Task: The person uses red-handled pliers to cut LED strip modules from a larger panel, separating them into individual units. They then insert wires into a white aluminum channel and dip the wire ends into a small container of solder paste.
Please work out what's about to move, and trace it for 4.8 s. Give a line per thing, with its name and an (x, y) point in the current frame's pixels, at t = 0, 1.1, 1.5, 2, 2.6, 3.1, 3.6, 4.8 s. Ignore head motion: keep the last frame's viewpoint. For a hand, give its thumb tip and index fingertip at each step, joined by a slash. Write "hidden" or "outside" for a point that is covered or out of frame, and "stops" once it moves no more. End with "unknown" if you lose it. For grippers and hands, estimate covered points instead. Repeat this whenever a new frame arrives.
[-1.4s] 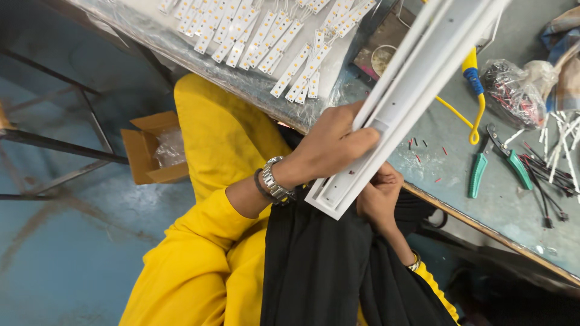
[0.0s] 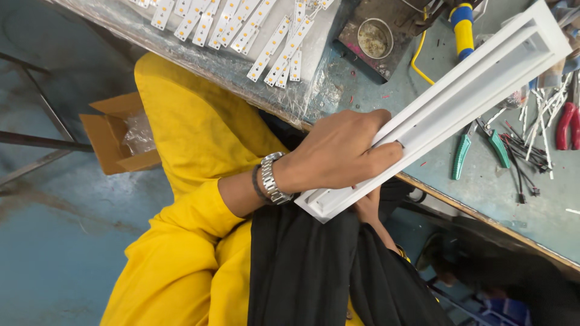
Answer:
white aluminum channel: (440, 109) (351, 144) (365, 132) (368, 121) (376, 105) (357, 94) stops
red and black wire lead: hidden (308, 172) (345, 152) (344, 132) (334, 122) (335, 111) (337, 122) (341, 122)
left hand: (395, 147)/(379, 135) (342, 150)/(326, 157) (364, 132)/(364, 114) (362, 122)/(347, 111) (338, 133)/(341, 123) (332, 113)/(342, 111) (335, 124)/(347, 124) (338, 124)/(349, 126)
right hand: (347, 174)/(366, 153) (303, 192)/(302, 175) (314, 188)/(311, 173) (344, 134)/(358, 114) (337, 126)/(345, 112) (385, 45)/(390, 41) (358, 66)/(392, 32) (404, 41)/(402, 29)

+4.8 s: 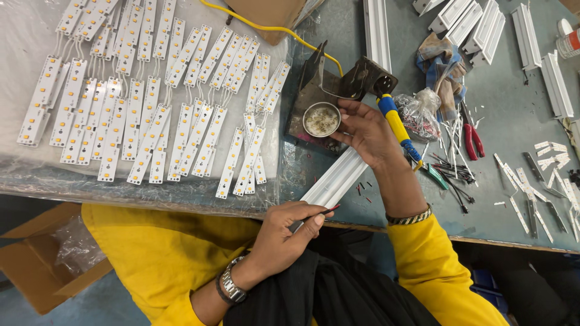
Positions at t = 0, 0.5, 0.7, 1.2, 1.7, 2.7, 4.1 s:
red and black wire lead: (323, 213) (321, 206) (320, 204) (326, 192) (334, 205) (335, 211) (330, 214)
round solder paste tin: (322, 120) (322, 129) (334, 156) (366, 188) (358, 201) (355, 210) (351, 208)
left hand: (322, 218)/(330, 213) (321, 214)/(327, 205) (319, 212)/(319, 212) (328, 194)/(329, 188) (340, 208)/(337, 205) (332, 213)/(325, 216) (327, 220)/(326, 224)
right hand: (345, 115)/(339, 103) (338, 133)/(332, 113) (353, 164)/(344, 140) (380, 201)/(381, 174) (371, 216)/(372, 188) (365, 225)/(373, 196) (346, 237)/(363, 186)

